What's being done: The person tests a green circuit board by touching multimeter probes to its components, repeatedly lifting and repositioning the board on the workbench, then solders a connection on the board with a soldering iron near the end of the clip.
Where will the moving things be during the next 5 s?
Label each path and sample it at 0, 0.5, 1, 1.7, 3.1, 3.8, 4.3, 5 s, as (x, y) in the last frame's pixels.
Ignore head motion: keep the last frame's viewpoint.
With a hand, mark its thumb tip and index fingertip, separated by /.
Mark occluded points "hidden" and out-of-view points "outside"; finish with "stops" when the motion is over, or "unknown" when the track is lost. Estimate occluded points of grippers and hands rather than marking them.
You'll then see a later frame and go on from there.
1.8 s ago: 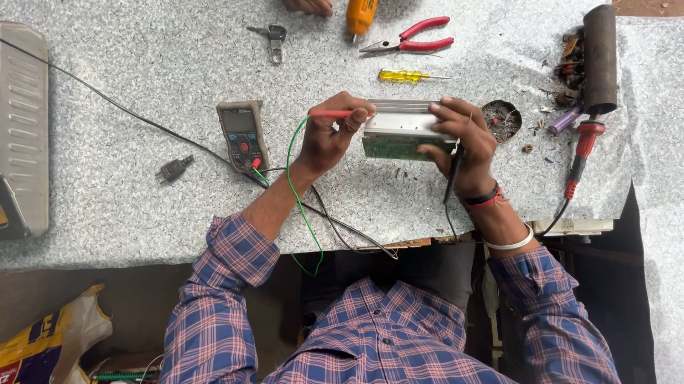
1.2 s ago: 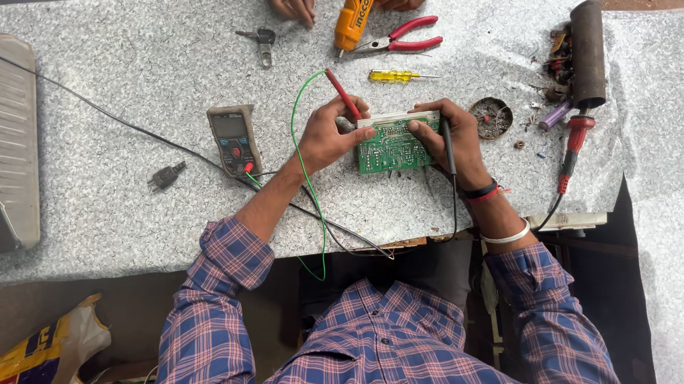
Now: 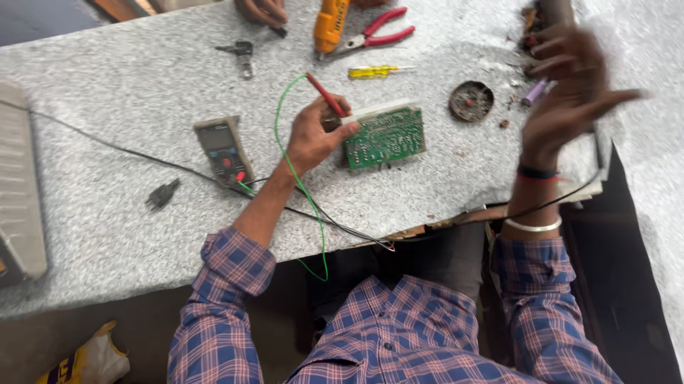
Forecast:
black multimeter probe: (597, 144) (462, 124) (440, 128) (439, 117) (448, 127) (450, 127) (452, 126) (456, 125)
right hand: (634, 109)/(573, 48) (424, 96)/(433, 90) (398, 128)/(397, 115) (396, 116)/(397, 99) (414, 108)/(399, 104) (428, 100)/(402, 108) (431, 102)/(404, 106) (446, 99)/(408, 106)

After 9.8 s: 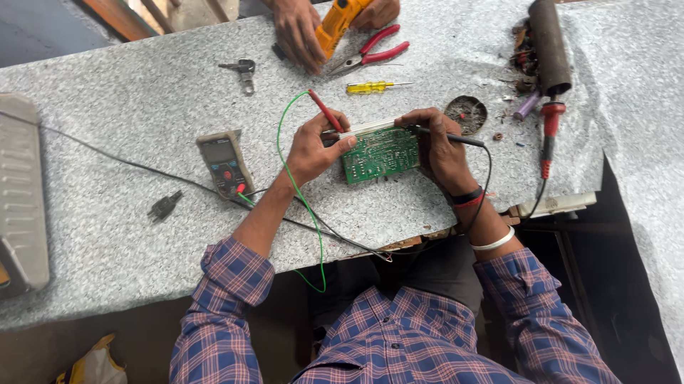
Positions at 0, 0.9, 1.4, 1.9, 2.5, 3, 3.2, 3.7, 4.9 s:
right hand: (437, 114)/(406, 120) (446, 113)/(413, 120) (464, 110)/(415, 104) (438, 117)/(429, 114) (418, 127)/(414, 128) (423, 128)/(416, 130) (423, 129)/(416, 130) (437, 124)/(429, 127) (442, 126)/(432, 128)

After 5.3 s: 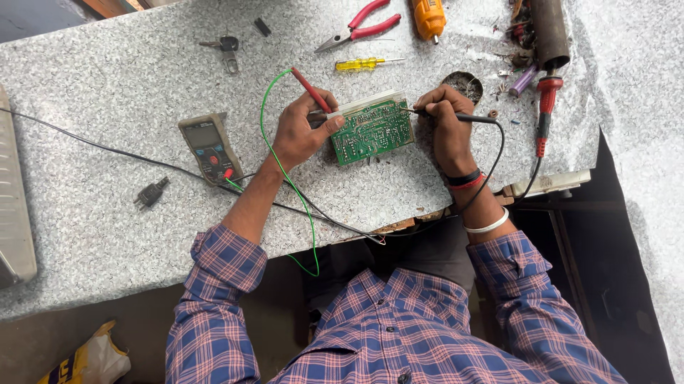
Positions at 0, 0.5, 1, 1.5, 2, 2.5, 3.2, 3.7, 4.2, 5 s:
green circuit board: (372, 130) (370, 138) (368, 143) (366, 144) (364, 147) (371, 166) (371, 167) (380, 165) (389, 191) (379, 223)
red multimeter probe: (311, 91) (312, 98) (311, 101) (310, 101) (310, 102) (324, 112) (325, 114) (331, 113) (322, 159) (310, 184)
black multimeter probe: (460, 116) (461, 121) (458, 123) (456, 124) (457, 124) (467, 124) (464, 124) (469, 123) (452, 148) (450, 190)
left hand: (344, 121)/(333, 105) (342, 129)/(334, 116) (340, 132)/(332, 120) (339, 133)/(331, 121) (338, 135)/(330, 122) (346, 151)/(341, 136) (348, 151)/(343, 136) (354, 148)/(350, 137) (357, 179)/(347, 166) (343, 204)/(335, 190)
right hand: (434, 105)/(421, 108) (436, 109)/(427, 113) (433, 112)/(424, 114) (431, 112)/(421, 115) (432, 110)/(423, 114) (442, 112)/(434, 112) (440, 110)/(430, 113) (440, 111)/(433, 117) (426, 138)/(416, 142) (418, 177)/(408, 179)

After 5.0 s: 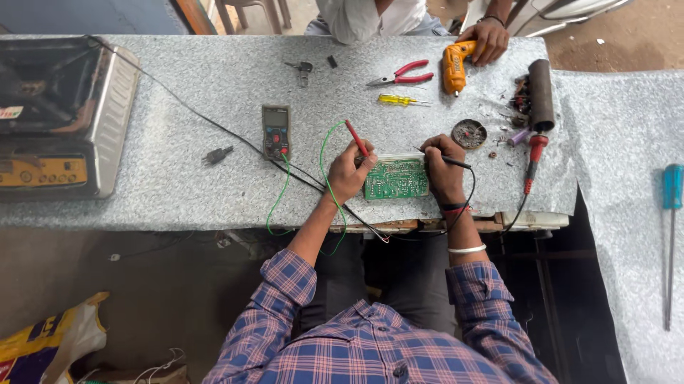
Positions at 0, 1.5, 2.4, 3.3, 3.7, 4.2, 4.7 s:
green circuit board: (397, 177) (406, 174) (409, 170) (411, 172) (412, 173) (413, 166) (407, 166)
red multimeter probe: (357, 139) (367, 136) (368, 136) (370, 136) (369, 137) (371, 133) (365, 137)
black multimeter probe: (449, 160) (463, 158) (464, 155) (470, 154) (471, 155) (485, 127) (462, 123)
left hand: (376, 156)/(371, 149) (385, 153)/(380, 147) (388, 151)/(383, 147) (390, 155)/(385, 149) (389, 154)/(385, 148) (391, 150)/(387, 144) (384, 151)/(377, 143)
right hand: (429, 148)/(422, 149) (442, 147)/(436, 148) (447, 143)/(440, 145) (452, 143)/(446, 144) (453, 141)/(446, 143) (472, 107)/(463, 106) (438, 107)/(429, 106)

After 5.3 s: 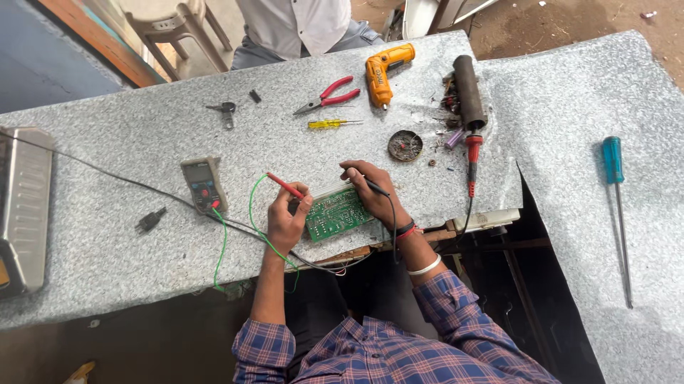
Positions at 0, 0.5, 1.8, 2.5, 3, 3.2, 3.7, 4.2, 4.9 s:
green circuit board: (339, 213) (353, 207) (337, 202) (334, 193) (320, 195) stops
red multimeter probe: (285, 186) (298, 179) (287, 166) (285, 160) (274, 161) stops
black multimeter probe: (371, 185) (385, 181) (378, 184) (372, 173) (361, 179) stops
left hand: (311, 197)/(306, 191) (325, 189)/(320, 186) (308, 179)/(306, 177) (305, 170)/(302, 168) (292, 172)/(290, 172) stops
right hand: (349, 170)/(342, 165) (366, 168)/(359, 160) (359, 167)/(351, 162) (354, 155)/(347, 151) (338, 161)/(333, 158) stops

